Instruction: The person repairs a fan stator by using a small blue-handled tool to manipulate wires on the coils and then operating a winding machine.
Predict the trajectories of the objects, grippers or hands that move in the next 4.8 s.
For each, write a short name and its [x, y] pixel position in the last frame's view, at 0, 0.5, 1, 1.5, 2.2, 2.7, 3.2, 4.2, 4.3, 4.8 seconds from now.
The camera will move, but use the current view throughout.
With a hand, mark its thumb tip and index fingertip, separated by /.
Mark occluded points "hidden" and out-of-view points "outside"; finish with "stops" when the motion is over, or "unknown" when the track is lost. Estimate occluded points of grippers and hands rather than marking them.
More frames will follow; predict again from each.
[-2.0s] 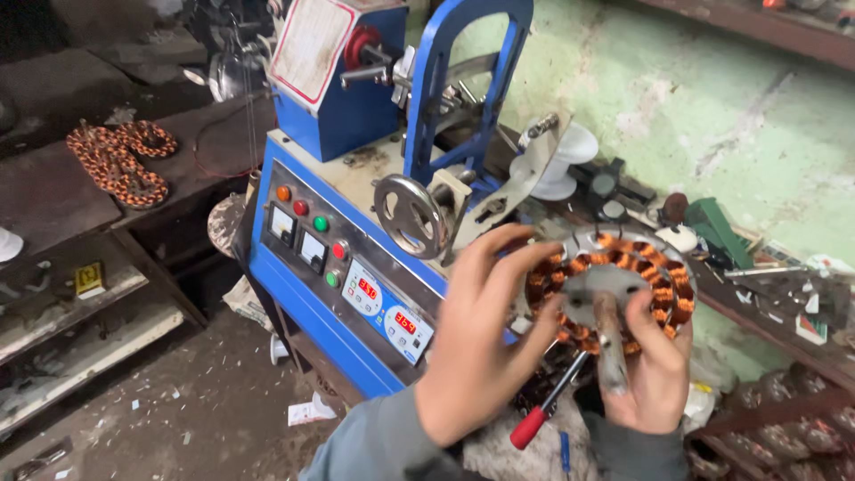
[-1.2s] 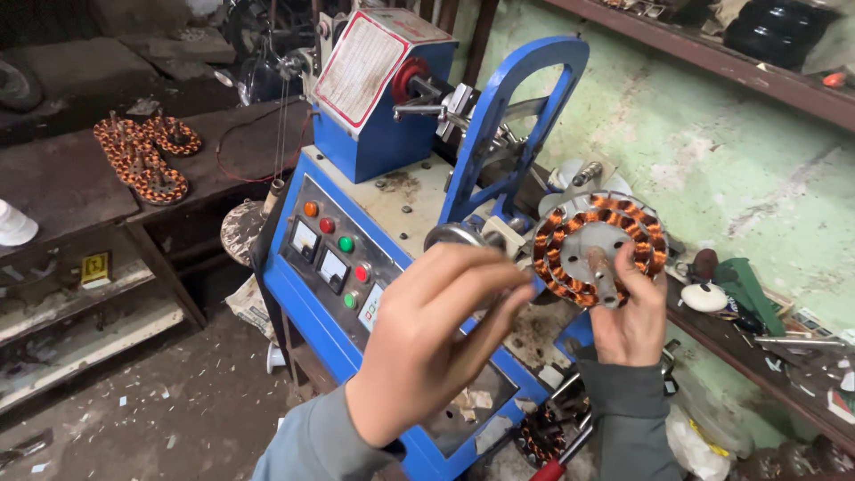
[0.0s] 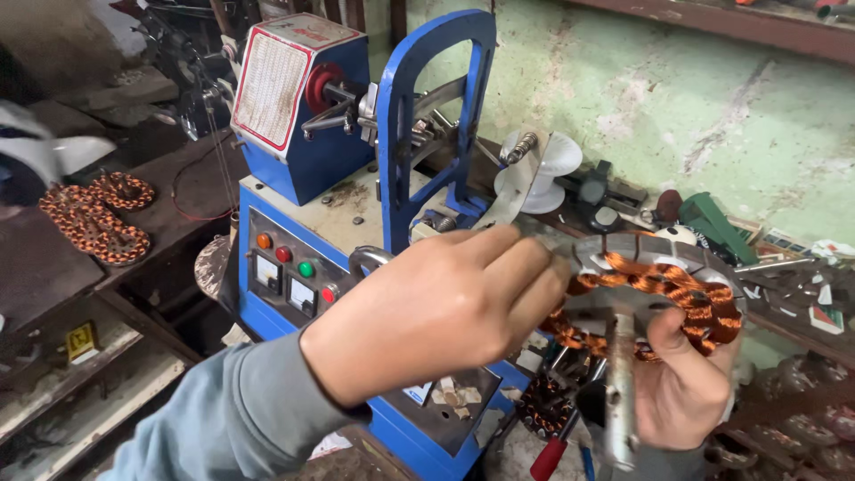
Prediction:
copper-wound fan stator with shaft: [639, 302] [634, 314] [634, 326] [646, 358] [621, 365] [613, 378] [588, 378] [676, 439] [701, 472] outside
left hand: [528, 305]/[551, 264] [548, 278]/[548, 254] [544, 291]/[538, 269] [611, 330]/[614, 337] [558, 354]/[565, 353] [531, 347]/[540, 344] [520, 341]/[526, 333] outside/[631, 426] outside/[661, 448] outside
right hand: [678, 312]/[693, 274] [679, 329]/[642, 334] [711, 324]/[662, 318] [635, 334]/[617, 344] [626, 342]/[603, 336] [602, 352]/[582, 347] [593, 339]/[576, 345] [695, 445]/[672, 406] [716, 480]/[693, 434] outside

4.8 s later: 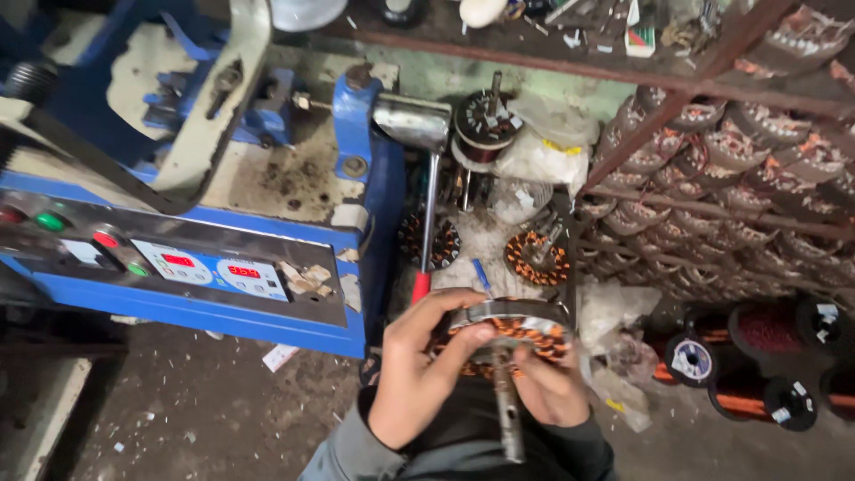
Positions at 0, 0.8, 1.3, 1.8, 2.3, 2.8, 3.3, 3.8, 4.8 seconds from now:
copper-wound fan stator with shaft: [505, 337] [479, 350] [471, 367] [435, 369] [425, 372] [423, 376] [421, 378] [418, 377] [405, 373]
small blue-handled screwdriver: [484, 281] [484, 281] [484, 281] [482, 274] [476, 282] [492, 304] [446, 313] [486, 388] [482, 416]
left hand: [488, 333]/[477, 303] [458, 359]/[447, 346] [469, 387]/[438, 336] [454, 387]/[429, 352] [442, 384]/[417, 363] [441, 389]/[415, 364] [440, 388]/[414, 363] [435, 386]/[414, 360] [419, 378]/[399, 356]
right hand: [518, 349]/[517, 307] [489, 364]/[493, 334] [487, 391]/[480, 339] [477, 290]/[492, 281] [486, 291]/[488, 272] [485, 312]/[499, 283] [447, 332]/[455, 302] [469, 378]/[499, 372] [464, 406]/[494, 391]

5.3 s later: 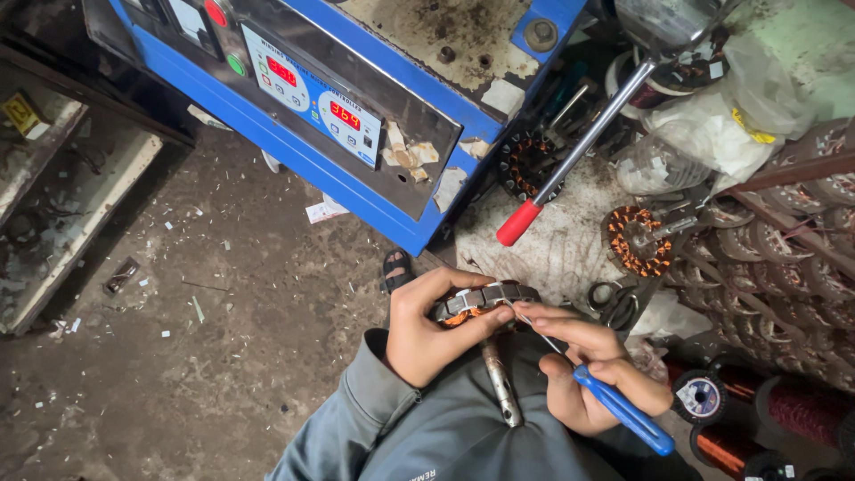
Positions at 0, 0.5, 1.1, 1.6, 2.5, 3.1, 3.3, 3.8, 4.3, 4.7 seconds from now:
right hand: [542, 358]/[546, 324] [553, 361]/[599, 364] [539, 370]/[594, 376] [543, 368]/[597, 374] [549, 359]/[598, 371] [545, 340]/[586, 344] [548, 349]/[591, 357] [550, 353]/[598, 363] [550, 354]/[599, 362] [546, 350]/[595, 356]

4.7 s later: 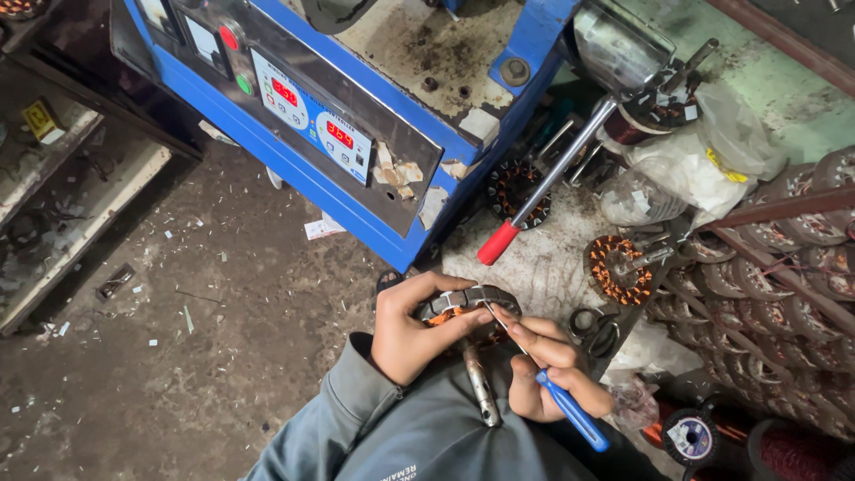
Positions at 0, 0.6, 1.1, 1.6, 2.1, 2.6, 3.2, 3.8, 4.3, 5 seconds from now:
copper-wound fan stator with shaft: [466, 307] [467, 305] [468, 305] [471, 308] [465, 303] [466, 305] [465, 304] [470, 316] [470, 324] [466, 328]
small blue-handled screwdriver: [549, 385] [548, 384] [539, 387] [554, 387] [550, 366] [551, 373] [545, 378] [599, 397] [615, 323] [581, 308]
left hand: [482, 319]/[470, 289] [480, 316]/[469, 287] [478, 317]/[467, 288] [482, 322]/[466, 291] [473, 312]/[457, 289] [477, 314]/[461, 288] [475, 314]/[456, 291] [476, 330]/[461, 300] [483, 344]/[465, 308] [483, 349]/[465, 312]
right hand: [517, 362]/[562, 369] [516, 360]/[563, 371] [505, 356]/[552, 375] [519, 359]/[564, 377] [520, 332]/[544, 337] [524, 342]/[561, 355] [517, 341]/[555, 359] [532, 357]/[557, 339] [569, 319]/[615, 288] [538, 317]/[570, 298]

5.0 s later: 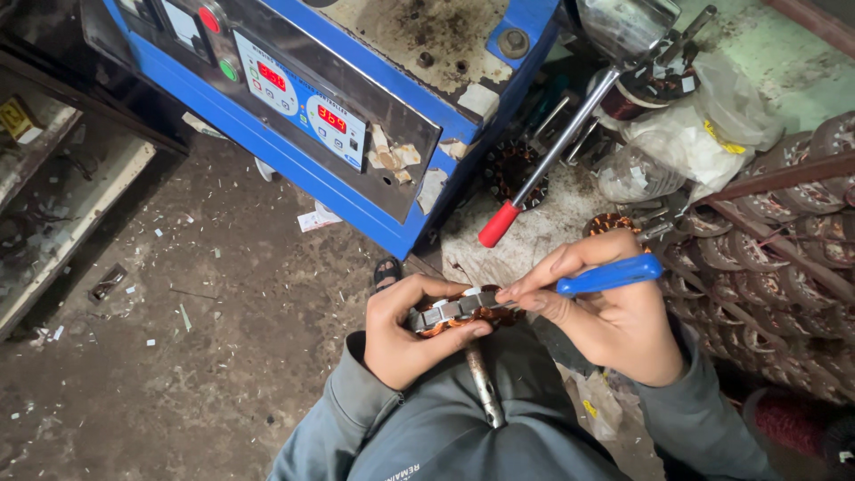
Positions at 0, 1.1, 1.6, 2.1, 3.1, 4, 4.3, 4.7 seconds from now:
copper-wound fan stator with shaft: [462, 311] [463, 313] [446, 331] [445, 331] [452, 343] [451, 351] [455, 350] [461, 353]
small blue-handled screwdriver: [578, 285] [543, 257] [496, 294] [499, 289] [516, 278] [515, 294] [514, 294] [519, 289]
left hand: [480, 332]/[461, 295] [441, 300]/[447, 300] [429, 320]/[426, 323] [428, 332]/[424, 322] [438, 332]/[446, 329] [439, 352]/[436, 356] [448, 341]/[437, 345] [462, 333]/[444, 344]
right hand: [535, 296]/[567, 275] [529, 270]/[511, 261] [468, 325]/[463, 300] [470, 321]/[466, 299] [481, 308]/[470, 294] [479, 326]/[469, 308] [481, 329]/[470, 308] [485, 317]/[473, 302]

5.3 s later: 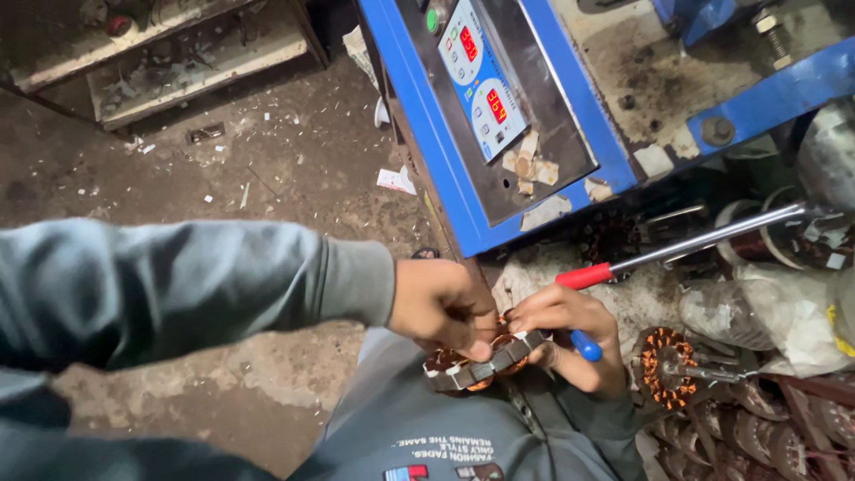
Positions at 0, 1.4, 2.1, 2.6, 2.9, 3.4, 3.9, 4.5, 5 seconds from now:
copper-wound fan stator with shaft: [486, 359] [484, 353] [486, 354] [485, 344] [491, 344] [486, 339] [486, 338] [486, 332] [489, 329]
small blue-handled screwdriver: [581, 342] [574, 339] [579, 332] [578, 328] [585, 334] [581, 327] [577, 324] [579, 319] [571, 319]
left hand: [484, 355]/[476, 355] [465, 356]/[466, 353] [474, 338]/[483, 338] [481, 331]/[471, 324] [421, 235]/[409, 226] [472, 324]/[480, 317] [469, 295]/[471, 297] [469, 286]/[477, 301] [481, 319]/[480, 316]
right hand: [523, 346]/[519, 326] [518, 355]/[515, 330] [528, 341]/[522, 321] [527, 335]/[522, 313] [540, 340]/[533, 321] [536, 335]/[526, 317] [527, 332]/[522, 312] [526, 327]/[524, 307] [520, 329]/[517, 306]

